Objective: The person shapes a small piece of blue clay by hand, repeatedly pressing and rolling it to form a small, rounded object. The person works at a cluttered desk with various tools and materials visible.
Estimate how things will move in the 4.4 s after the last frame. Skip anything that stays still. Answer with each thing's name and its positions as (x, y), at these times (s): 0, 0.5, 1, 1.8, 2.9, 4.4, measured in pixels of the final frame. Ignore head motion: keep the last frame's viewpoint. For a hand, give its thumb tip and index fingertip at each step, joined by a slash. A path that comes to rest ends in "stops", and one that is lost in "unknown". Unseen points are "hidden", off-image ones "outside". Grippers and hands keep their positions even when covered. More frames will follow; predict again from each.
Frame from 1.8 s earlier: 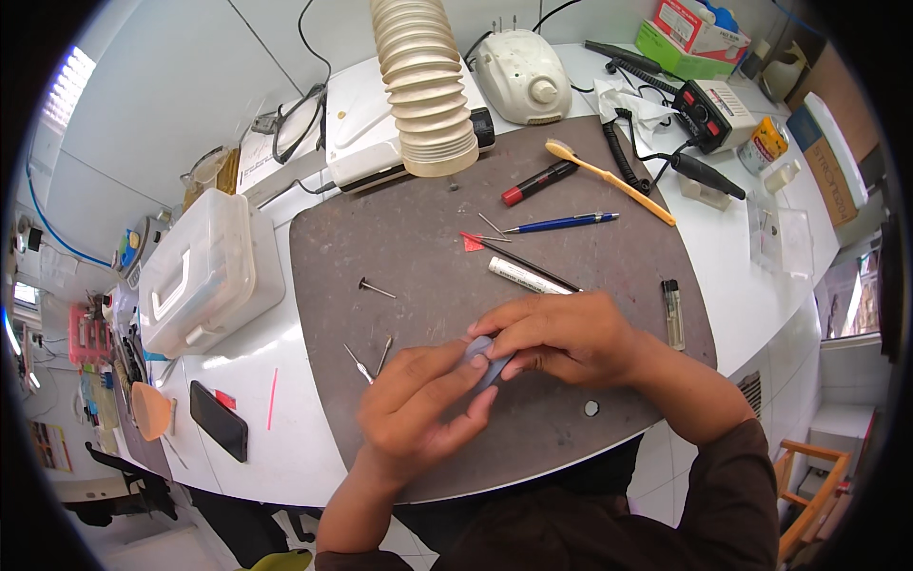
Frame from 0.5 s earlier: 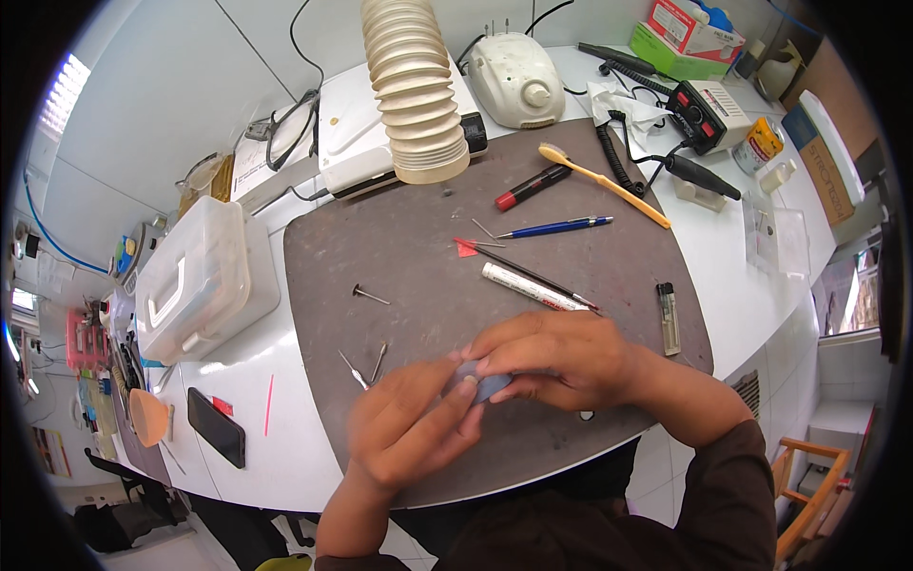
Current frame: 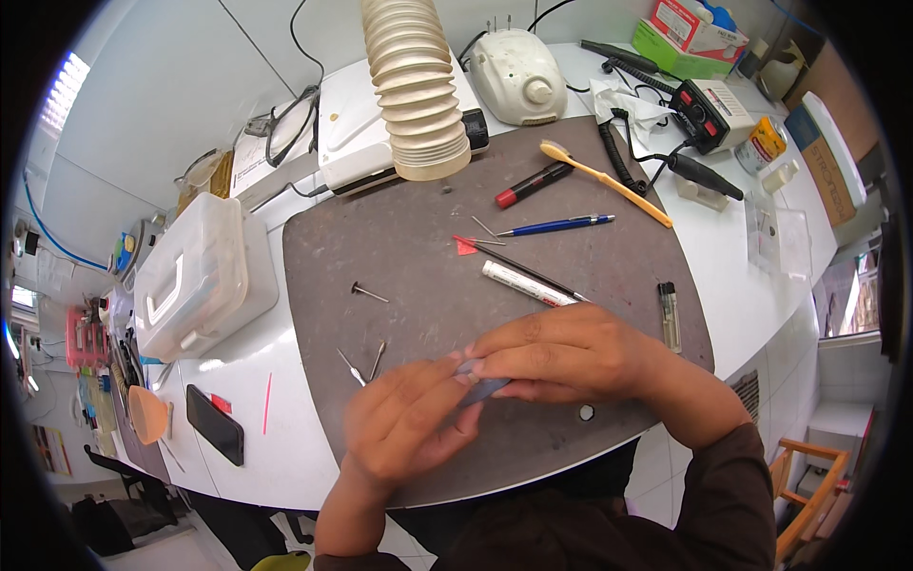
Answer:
small blue dental model: (478, 383) (476, 387) (479, 396) (477, 396) (469, 401) (485, 393)
left hand: (466, 395)/(465, 375) (473, 405)/(463, 381) (476, 410)/(467, 388) (473, 409)/(458, 404) (477, 423)/(442, 378) (469, 404)/(469, 382)
right hand: (504, 390)/(482, 369) (506, 394)/(504, 377) (519, 406)/(500, 393) (516, 397)/(490, 384) (501, 410)/(493, 383) (504, 407)/(485, 380)

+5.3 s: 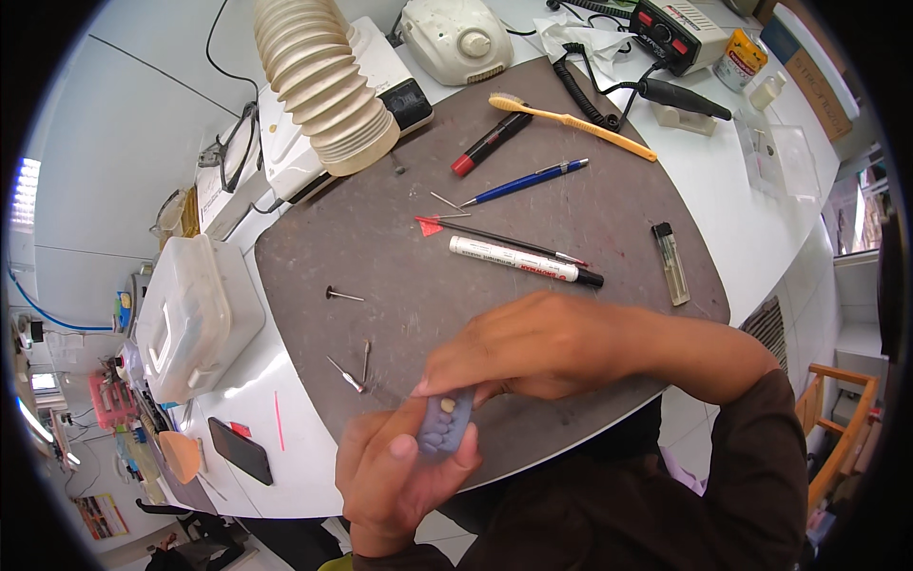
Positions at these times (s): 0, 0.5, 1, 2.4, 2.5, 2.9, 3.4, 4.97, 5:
small blue dental model: (445, 418) (441, 416) (429, 414) hidden hidden hidden (411, 393) (427, 418) (427, 418)
left hand: (473, 426)/(395, 426) (472, 428)/(382, 423) (458, 424)/(351, 403) (475, 387)/(448, 358) (469, 383)/(443, 355) (454, 374)/(430, 346) (440, 384)/(416, 358) (468, 439)/(399, 416) (468, 443)/(401, 416)
right hand: (480, 406)/(433, 386) (477, 403)/(426, 379) (474, 422)/(410, 376) (467, 413)/(449, 359) (469, 420)/(445, 371) (464, 435)/(439, 390) (472, 426)/(437, 393) (482, 445)/(449, 434) (483, 446)/(449, 437)

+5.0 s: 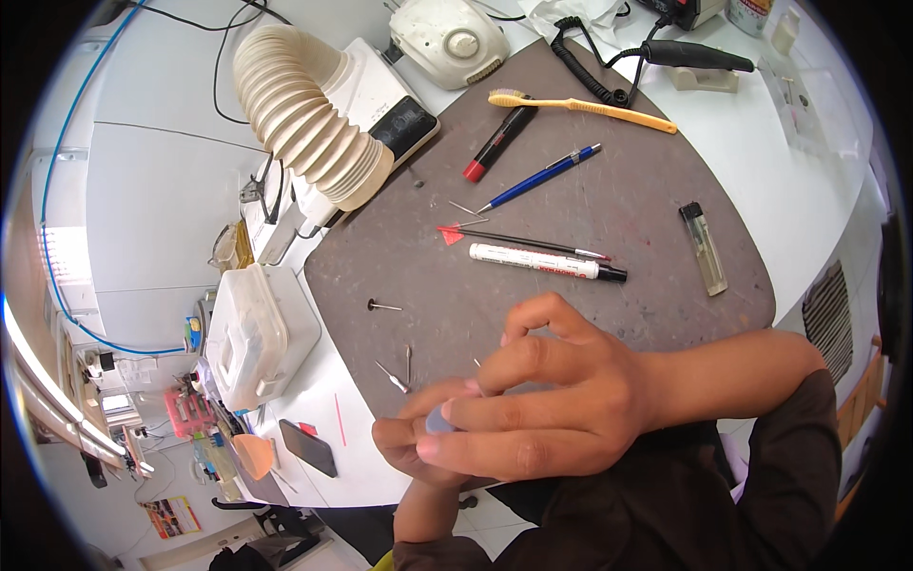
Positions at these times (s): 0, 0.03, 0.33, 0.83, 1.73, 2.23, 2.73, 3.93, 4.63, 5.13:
small blue dental model: (442, 421) (442, 421) (446, 425) (425, 413) (427, 418) (443, 430) (462, 410) (465, 407) (468, 408) (468, 399)
left hand: (492, 438)/(431, 416) (492, 442)/(433, 416) (479, 438)/(436, 414) (418, 435)/(432, 390) (426, 447)/(430, 396) (483, 439)/(435, 407) (484, 407)/(432, 400) (497, 428)/(449, 406) (498, 416)/(459, 403) (493, 421)/(457, 394)
right hand: (479, 451)/(434, 442) (479, 451)/(434, 445) (481, 454)/(434, 456) (471, 459)/(430, 420) (477, 464)/(439, 423) (475, 460)/(437, 415) (480, 421)/(451, 396) (489, 423)/(472, 400) (496, 422)/(472, 400) (489, 417)/(483, 386)

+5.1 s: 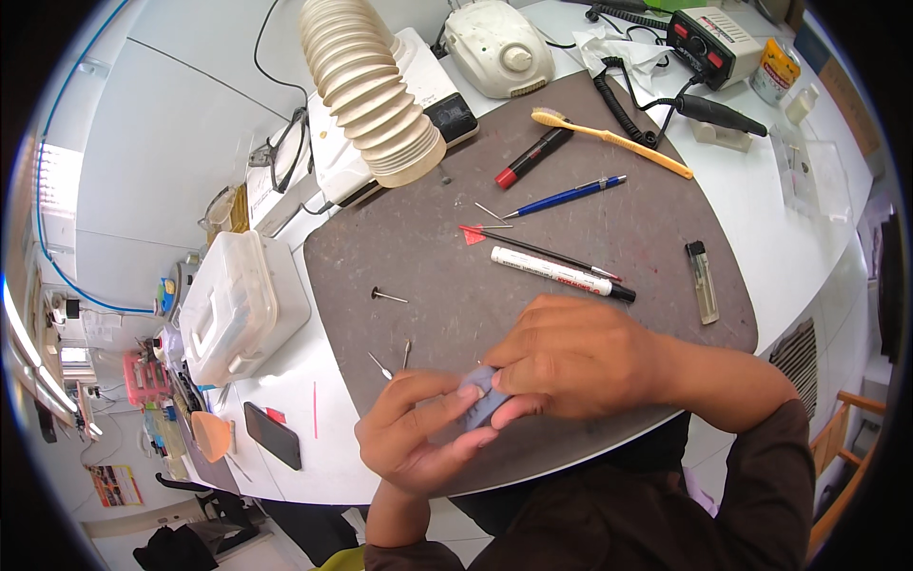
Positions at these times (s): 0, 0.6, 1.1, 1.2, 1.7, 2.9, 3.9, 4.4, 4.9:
small blue dental model: (482, 397) (488, 386) (494, 386) (492, 383) (492, 380) (476, 384) (491, 415) (497, 417) (512, 443)
left hand: (498, 423)/(470, 391) (494, 416)/(474, 375) (491, 405)/(471, 376) (492, 402)/(461, 377) (496, 402)/(473, 386) (463, 397)/(469, 345) (456, 417)/(497, 372) (477, 427)/(515, 365) (512, 441)/(487, 426)
right hand: (503, 416)/(507, 383) (507, 408)/(505, 371) (511, 410)/(469, 353) (509, 406)/(471, 353) (508, 403)/(473, 350) (504, 408)/(472, 358) (493, 385)/(494, 397) (511, 405)/(474, 392) (542, 436)/(499, 442)

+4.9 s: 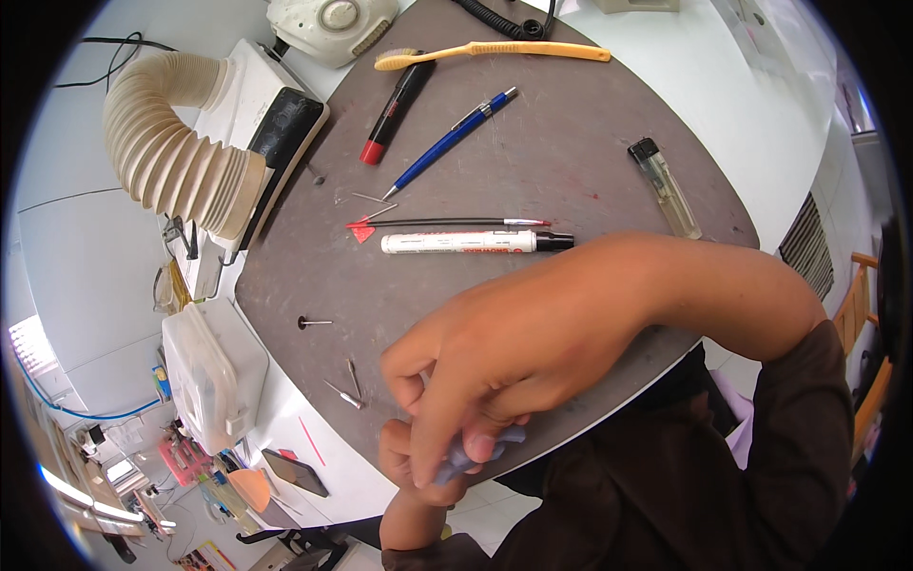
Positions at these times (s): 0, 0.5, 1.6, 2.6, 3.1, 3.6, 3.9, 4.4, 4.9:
small blue dental model: (468, 451) (468, 443) (440, 445) (440, 432) (426, 421) (437, 412) (439, 403) (427, 369) (431, 367)
left hand: (478, 439)/(449, 429) (459, 423)/(431, 410) (419, 416)/(457, 362) (397, 439)/(450, 348) (371, 421)/(454, 367) (380, 390)/(457, 354) (396, 398)/(425, 388) (453, 379)/(411, 384) (454, 386)/(414, 377)
right hand: (483, 453)/(440, 465) (472, 447)/(435, 454) (426, 438)/(422, 417) (438, 430)/(404, 405) (459, 427)/(423, 371) (466, 416)/(420, 369) (469, 393)/(412, 357) (453, 383)/(397, 348) (453, 381)/(405, 346)

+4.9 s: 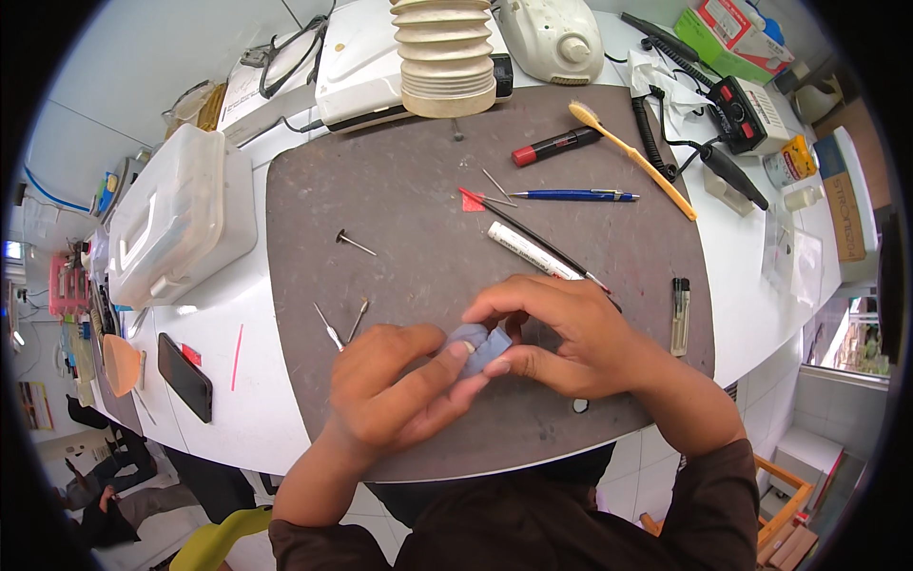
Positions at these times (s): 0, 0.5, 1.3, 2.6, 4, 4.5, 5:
left hand: (472, 376)/(460, 349) (477, 375)/(460, 346) (471, 371)/(462, 351) (459, 369)/(453, 357) (466, 379)/(446, 368) (464, 375)/(444, 365) (453, 357)/(447, 344)
right hand: (494, 370)/(475, 317) (485, 374)/(475, 318) (492, 381)/(470, 319) (496, 357)/(476, 315) (496, 365)/(471, 313) (504, 355)/(476, 318) (494, 340)/(475, 304)

